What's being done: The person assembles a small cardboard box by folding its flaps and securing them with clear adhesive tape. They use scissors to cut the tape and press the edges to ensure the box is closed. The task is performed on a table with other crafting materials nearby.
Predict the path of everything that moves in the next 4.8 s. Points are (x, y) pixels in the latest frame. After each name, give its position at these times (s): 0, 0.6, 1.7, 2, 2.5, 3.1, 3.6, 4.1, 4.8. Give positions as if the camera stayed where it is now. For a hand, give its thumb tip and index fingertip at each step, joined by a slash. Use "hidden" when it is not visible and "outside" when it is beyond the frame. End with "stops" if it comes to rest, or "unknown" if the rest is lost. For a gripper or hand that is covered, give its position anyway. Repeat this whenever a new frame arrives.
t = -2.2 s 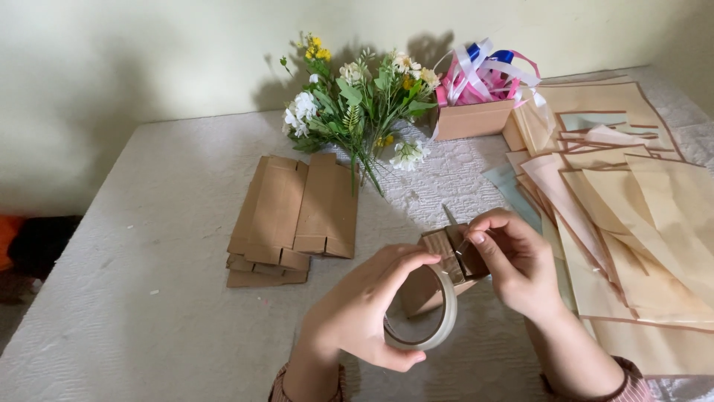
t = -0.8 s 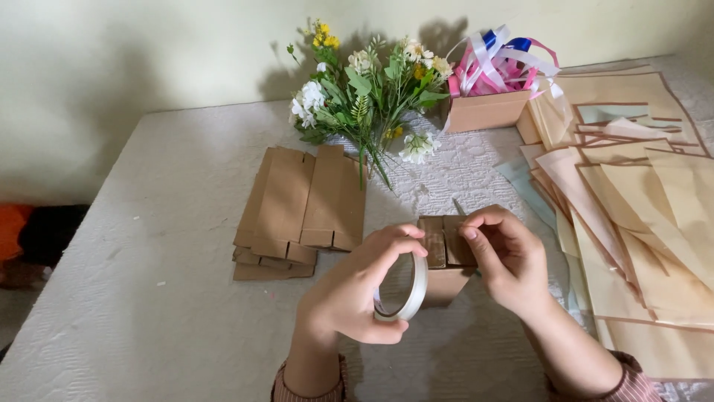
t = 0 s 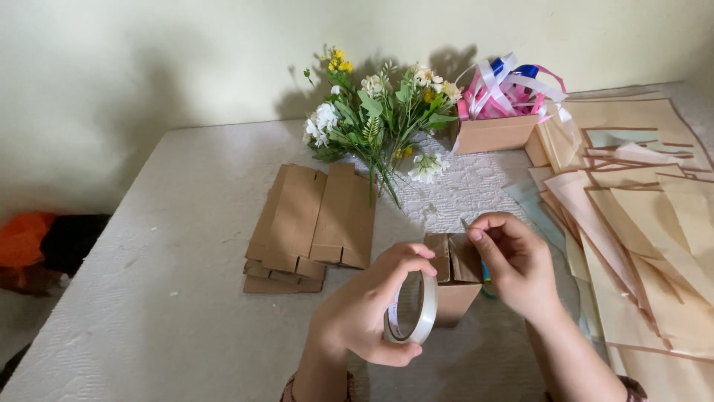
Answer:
roll of clear adhesive tape: (412, 305) (412, 300) (401, 300) (396, 300) (393, 299) (391, 299) (380, 325) (397, 366) (427, 370)
left hand: (416, 352)/(431, 273) (436, 330)/(428, 288) (416, 333)/(445, 265) (409, 334)/(440, 266) (408, 321)/(431, 275) (414, 309)/(413, 247) (399, 334)/(420, 286) (410, 377)/(456, 323) (439, 365)/(469, 352)
right hand: (474, 234)/(473, 234) (472, 231)/(469, 234) (464, 215)/(466, 222) (466, 210)/(469, 215) (470, 213)/(465, 213) (477, 206)/(469, 209) (468, 216)/(466, 221) (506, 257)/(499, 242) (522, 288)/(510, 299)

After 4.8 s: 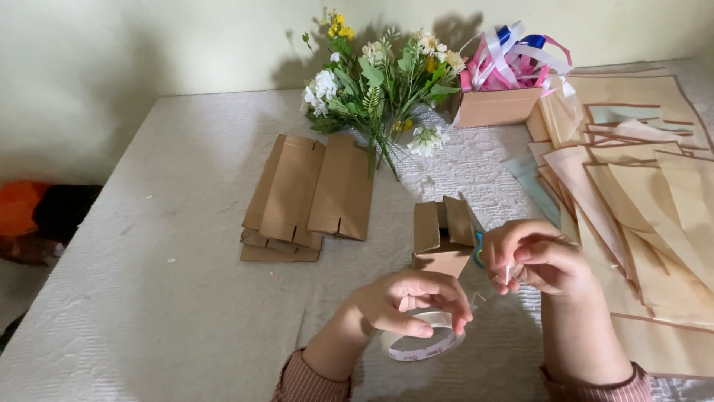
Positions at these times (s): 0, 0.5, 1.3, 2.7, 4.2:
roll of clear adhesive tape: (423, 336) (440, 339) (457, 348) (457, 298) (444, 282)
small brown cardboard box with flaps: (444, 238) (444, 238) (444, 238) (431, 214) (432, 197)
left hand: (434, 332)/(464, 319) (447, 337)/(470, 332) (459, 333)/(451, 325) (429, 246)/(430, 215) (434, 253)/(425, 211)
right hand: (519, 259)/(507, 269) (527, 274)/(525, 289) (495, 292)/(487, 292) (479, 285)/(468, 289) (469, 282)/(466, 292)

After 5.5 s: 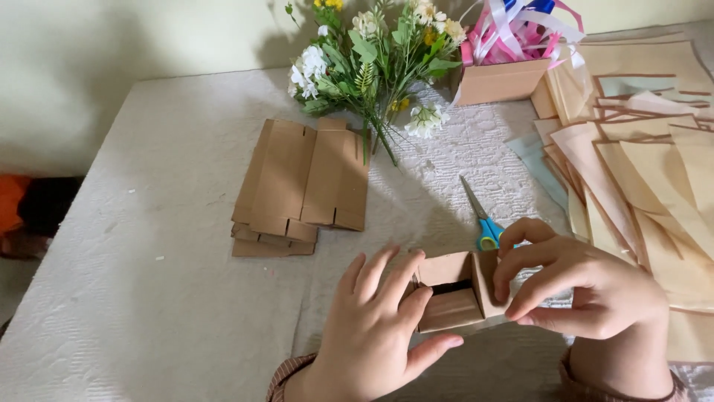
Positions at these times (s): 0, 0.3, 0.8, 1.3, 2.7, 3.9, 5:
roll of clear adhesive tape: (482, 325) (481, 322) (476, 324) (446, 312) (481, 303) (476, 303) (462, 308)
small brown cardboard box with flaps: (456, 290) (453, 285) (453, 274) (450, 263) (453, 256) (451, 250) (447, 237)
left hand: (463, 338)/(419, 298) (452, 321)/(415, 291) (452, 319)/(433, 300) (442, 287)/(436, 280) (452, 212)/(432, 225) (426, 199)/(424, 209) (421, 184)/(414, 199)
right hand: (519, 321)/(514, 327) (515, 319)/(506, 324) (519, 319)/(507, 321) (484, 306)/(475, 303) (501, 303)/(493, 302) (496, 301)/(492, 302) (488, 287)/(484, 288)

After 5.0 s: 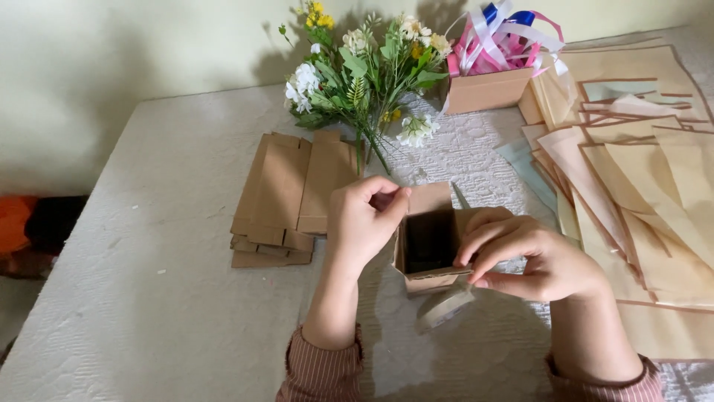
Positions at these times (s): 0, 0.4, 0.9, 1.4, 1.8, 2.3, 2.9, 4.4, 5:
roll of clear adhesive tape: (446, 308) (471, 303) (460, 310) (454, 301) (465, 295) (470, 322) (476, 307) (455, 314) (453, 314)
small brown cardboard box with flaps: (432, 241) (437, 245) (434, 242) (437, 239) (440, 238) (442, 241) (441, 237) (445, 248) (444, 249)
left hand: (406, 192)/(400, 206) (410, 191)/(402, 210) (401, 203)/(396, 195) (419, 212)/(434, 200) (434, 219)/(434, 202) (424, 213)/(419, 216) (426, 256)/(432, 196) (427, 281)/(441, 220) (425, 286)/(434, 224)
right hand: (471, 287)/(466, 288) (475, 291)/(469, 292) (474, 285)/(470, 283) (476, 284)/(470, 281) (489, 291)/(479, 290) (494, 310)/(483, 310) (505, 311)/(494, 313) (472, 329)/(480, 344) (470, 345)/(481, 361)

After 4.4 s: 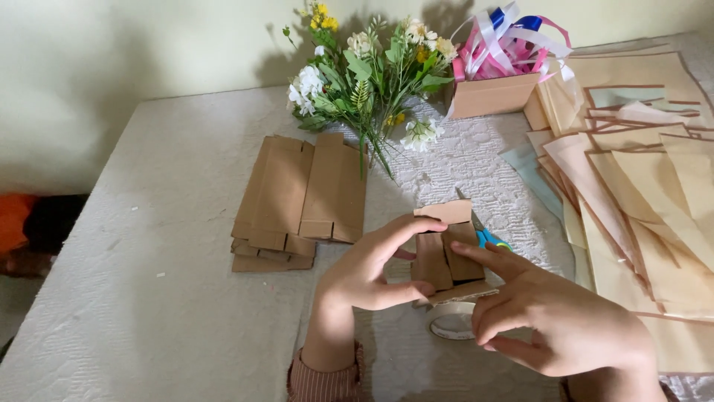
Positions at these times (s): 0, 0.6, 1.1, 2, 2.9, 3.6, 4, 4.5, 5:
roll of clear adhesive tape: (460, 324) (458, 325) (457, 322) (483, 335) (478, 314) (492, 342) (483, 327) (490, 332) (496, 343)
small brown cardboard box with flaps: (450, 257) (449, 258) (449, 247) (444, 263) (461, 251) (465, 253) (465, 250) (469, 258) (476, 278)
left hand: (431, 290)/(445, 228) (429, 295)/(439, 232) (418, 300)/(440, 211) (433, 283)/(407, 215) (442, 292)/(461, 216) (454, 259)/(465, 221) (456, 258)/(449, 223) (462, 291)/(455, 235) (472, 305)/(458, 260)
right hand: (477, 340)/(485, 355) (476, 357)/(486, 373) (480, 343)/(482, 349) (543, 314)/(527, 317) (521, 316)/(510, 317) (498, 344)/(509, 351) (495, 340)/(505, 348) (508, 344)/(513, 353) (514, 368)/(524, 377)

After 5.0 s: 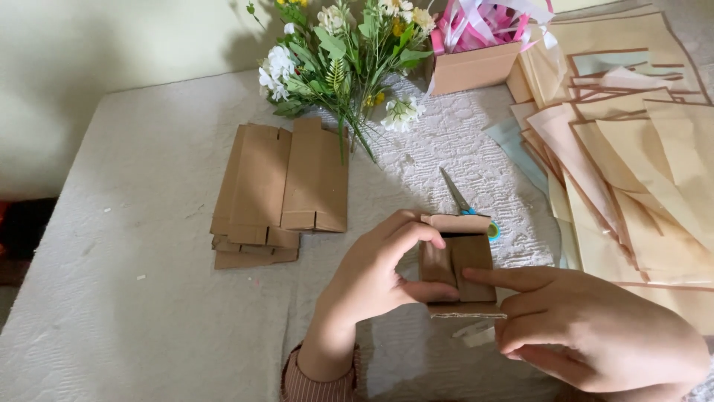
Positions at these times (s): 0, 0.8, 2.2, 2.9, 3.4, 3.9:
roll of clear adhesive tape: (480, 333) (479, 321) (466, 333) (469, 317) (478, 330) (480, 332)
small brown cardboard box with flaps: (459, 266) (457, 235) (443, 256) (447, 239) stops
left hand: (455, 294)/(439, 249) (457, 276)/(447, 222) (446, 287)/(410, 216) (440, 303)/(438, 223) (444, 267)/(428, 212) (446, 268)/(430, 221)
right hand: (499, 358)/(510, 365) (490, 321)/(489, 322) (512, 353)/(503, 349) (489, 321)/(482, 324) (474, 312)/(483, 319) (475, 316)/(486, 324)

